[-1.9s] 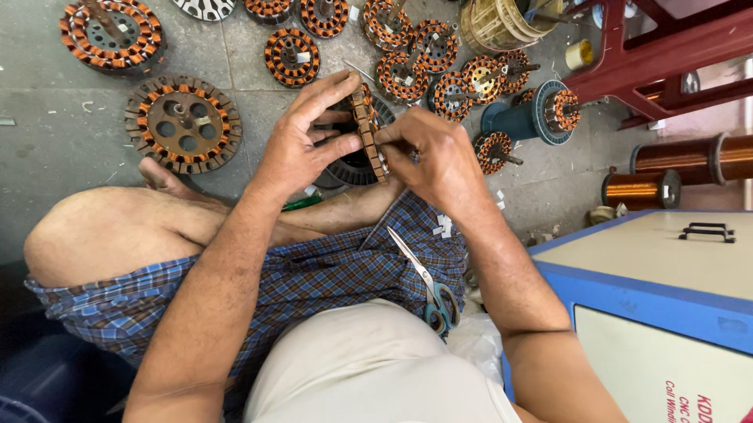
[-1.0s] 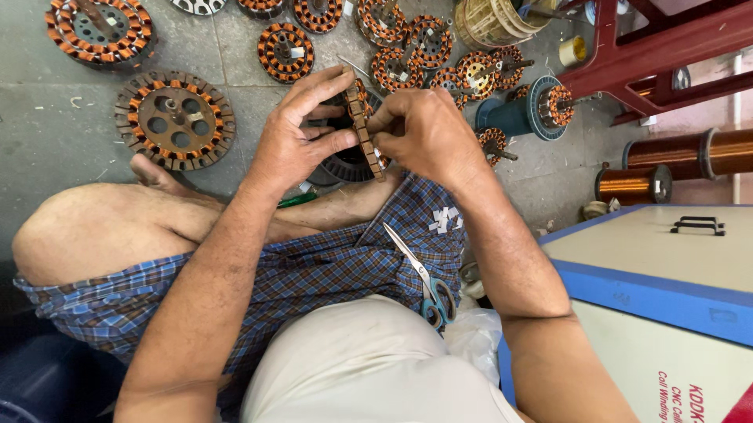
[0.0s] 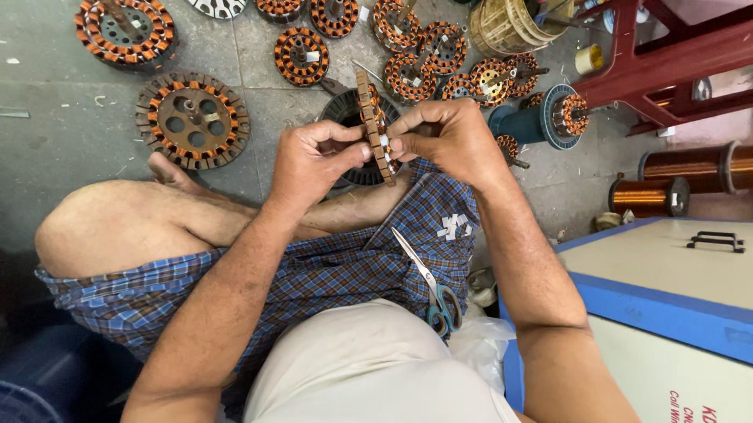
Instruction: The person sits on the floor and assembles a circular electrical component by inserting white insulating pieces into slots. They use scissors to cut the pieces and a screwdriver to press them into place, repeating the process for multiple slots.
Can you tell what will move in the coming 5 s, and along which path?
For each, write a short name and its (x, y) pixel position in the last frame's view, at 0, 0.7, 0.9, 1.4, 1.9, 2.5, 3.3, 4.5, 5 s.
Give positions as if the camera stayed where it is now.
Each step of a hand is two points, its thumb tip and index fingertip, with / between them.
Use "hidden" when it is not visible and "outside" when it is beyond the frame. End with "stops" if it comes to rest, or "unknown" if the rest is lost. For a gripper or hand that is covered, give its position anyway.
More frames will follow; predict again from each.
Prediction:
green-handled screwdriver: (312, 202) (312, 202) (312, 202) (312, 202) hidden hidden (356, 271) (439, 184) (435, 196)
small white insulating piece: (385, 141) (379, 155) (373, 157) hidden hidden hidden hidden hidden hidden
left hand: (365, 150)/(362, 135) (357, 147)/(356, 137) (353, 144)/(347, 134) (317, 107)/(316, 98) (273, 82)/(276, 80) (298, 95)/(294, 77) (394, 191)/(362, 79) (368, 156)/(375, 105) (366, 157)/(373, 104)
right hand: (394, 143)/(391, 135) (382, 141)/(381, 138) (376, 142)/(377, 119) (366, 246)/(363, 231) (295, 201)/(287, 200) (286, 196)/(291, 196) (365, 273)/(333, 261) (405, 173)/(431, 171) (401, 176)/(416, 183)

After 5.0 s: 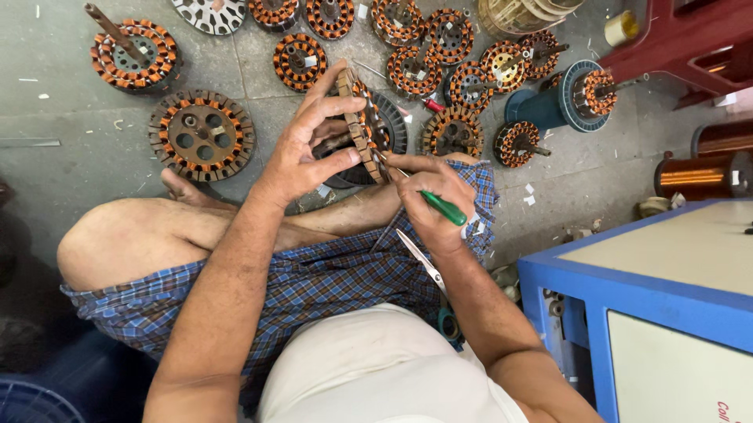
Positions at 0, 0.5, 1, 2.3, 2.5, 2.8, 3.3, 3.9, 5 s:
large copper-wound stator with white slot inserts: (365, 126) (365, 125) (365, 125) (364, 127) (363, 126) (360, 125) (370, 119) (372, 101) (372, 101)
green-handled screwdriver: (426, 195) (435, 160) (427, 151) (407, 102) (405, 112) (408, 116) (389, 275) (389, 247) (389, 247)
small white insulating piece: hidden hidden hidden hidden hidden hidden hidden (460, 216) (433, 234)
left hand: (359, 158)/(359, 104) (357, 160)/(359, 109) (357, 156)/(359, 109) (380, 179)/(362, 140) (379, 177)/(361, 138) (377, 174)/(360, 139) (375, 170)/(351, 133) (326, 137)/(299, 109) (428, 250)/(427, 247)
right hand: (394, 175)/(409, 181) (395, 157)/(412, 160) (395, 154)/(404, 154) (379, 120)/(404, 88) (377, 127)/(402, 101) (380, 123)/(403, 102) (406, 298)/(393, 272) (458, 227)/(463, 214) (440, 250)/(442, 230)

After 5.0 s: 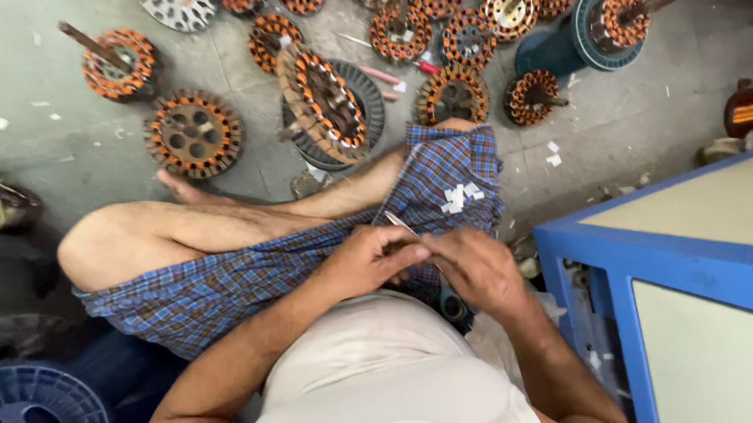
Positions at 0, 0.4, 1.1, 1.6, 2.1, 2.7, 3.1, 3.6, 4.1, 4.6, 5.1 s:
large copper-wound stator with white slot inserts: (325, 103) (325, 103) (325, 103) (325, 103) (325, 103) (325, 103) (325, 103) (325, 103) (325, 103) (331, 129) (330, 128)
blue-handled scissors: (426, 249) (426, 249) (426, 249) (446, 258) (426, 245) (409, 248) (409, 246) (433, 253) (450, 264) stops
small white insulating piece: (434, 231) (416, 244) (421, 246) (411, 223) (388, 182) (384, 180) (383, 181) (367, 179) (379, 191) (363, 140) (358, 139)
left hand: (422, 253)/(425, 247) (414, 251)/(414, 247) (418, 258)/(421, 245) (403, 231)/(406, 218) (382, 188)/(384, 176) (379, 187)/(380, 173) (381, 189)/(380, 176) (361, 186)/(361, 171) (373, 194)/(372, 183) (339, 158)/(299, 101) (346, 154)/(310, 96)
right hand: (435, 252)/(431, 231) (426, 252)/(426, 241) (429, 254)/(434, 250) (465, 305)/(466, 270) (429, 312)/(428, 241) (407, 308)/(413, 241) (404, 308)/(412, 240) (464, 308)/(436, 257) (380, 204)/(376, 183) (373, 151)/(369, 134) (371, 146)/(368, 136)

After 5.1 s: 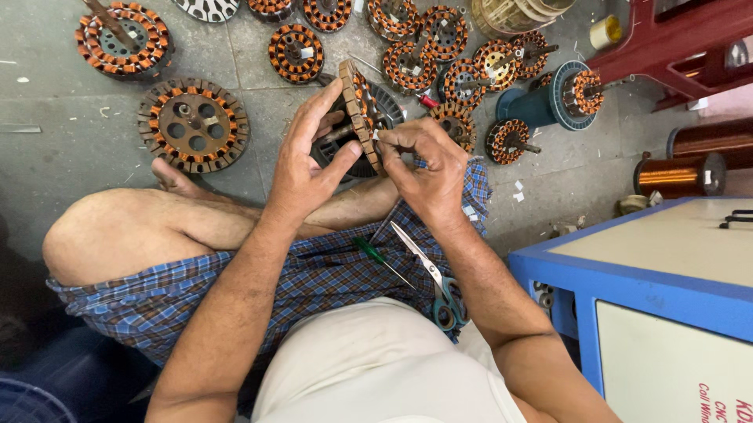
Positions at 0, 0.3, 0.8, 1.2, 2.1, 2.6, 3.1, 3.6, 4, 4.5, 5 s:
large copper-wound stator with white slot inserts: (362, 118) (358, 119) (352, 122) (343, 116) (345, 121) (344, 118) (343, 113) (337, 112) (334, 113) stops
small white insulating piece: (375, 135) (372, 136) hidden hidden (375, 151) (375, 148) (376, 146) (368, 132) (366, 136) (368, 148) (365, 145)
left hand: (360, 148)/(337, 83) (356, 147)/(335, 84) (357, 141)/(336, 85) (354, 137)/(343, 117) (353, 138)/(345, 125) (354, 139)/(348, 126) (353, 140)/(347, 128) (354, 147)/(344, 131) (351, 147)/(346, 134) (347, 146)/(344, 136) (342, 142)/(338, 129)
right hand: (387, 144)/(388, 133) (385, 147)/(385, 136) (379, 142)/(380, 131) (377, 143)/(381, 131) (384, 140)/(378, 126) (382, 136)/(381, 130) (379, 141)/(374, 131) (379, 138)/(374, 126) (373, 136)/(371, 130) (368, 134)/(369, 127) (361, 124)/(360, 107)

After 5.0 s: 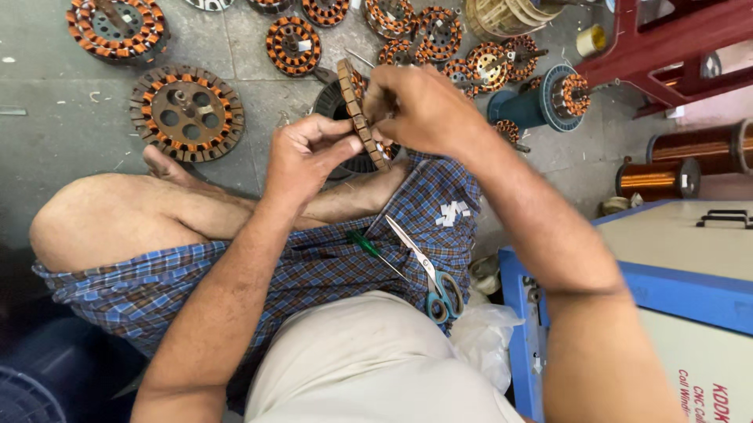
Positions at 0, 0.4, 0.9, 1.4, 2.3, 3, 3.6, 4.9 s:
large copper-wound stator with white slot inserts: (364, 115) (389, 114) (399, 119) (409, 119) (394, 123) stops
green-handled screwdriver: (376, 253) (376, 253) (384, 266) (497, 180) (460, 179) (455, 165) (457, 149) (462, 158)
left hand: (357, 143)/(355, 129) (371, 160)/(348, 71) (401, 187)/(359, 66) (388, 171)/(379, 87) (378, 153)/(379, 102) (379, 154)/(382, 103) (397, 182)/(371, 131) (400, 177)/(374, 150)
right hand: (379, 126)/(379, 109) (399, 268)/(397, 254) (401, 288)/(385, 254) (440, 183)/(463, 167) (413, 165)/(443, 166) (410, 155)/(440, 152) (415, 148)/(443, 132) (416, 162)/(437, 149)

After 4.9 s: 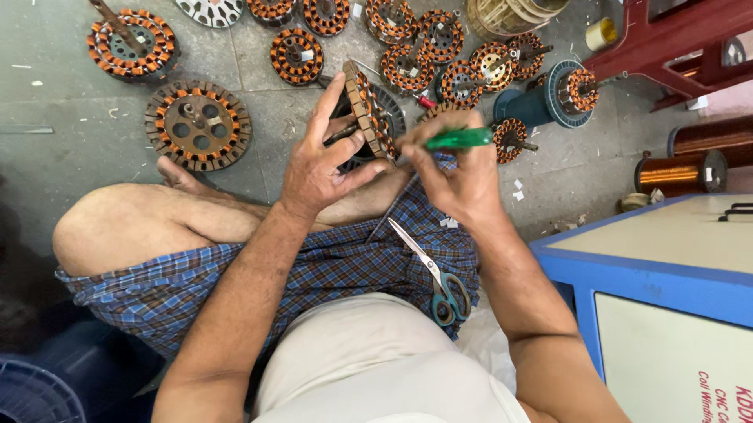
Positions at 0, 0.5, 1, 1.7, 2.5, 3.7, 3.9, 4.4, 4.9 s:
large copper-wound stator with white slot inserts: (371, 114) (390, 84) stops
green-handled screwdriver: (440, 141) (400, 229) stops
blue-handled scissors: (432, 268) (432, 268) (432, 268) (432, 268) (432, 268) (439, 259) (435, 235) (417, 234) (417, 234)
small white insulating piece: hidden hidden (439, 191) (431, 204) (420, 223) (404, 179) (409, 174) stops
left hand: (389, 167)/(361, 143) (375, 158)/(351, 123) (311, 132)/(299, 118) (399, 211)/(397, 194) (417, 231)/(411, 223) (401, 185)/(403, 173) (407, 179)/(408, 168) stops
right hand: (402, 150)/(420, 136) (432, 246)/(428, 237) (441, 202)/(444, 185) (449, 201)/(455, 185) (422, 231)/(424, 222) (442, 292)/(442, 253) (435, 285)/(437, 235) (414, 295)/(422, 236) (412, 288)/(421, 235)

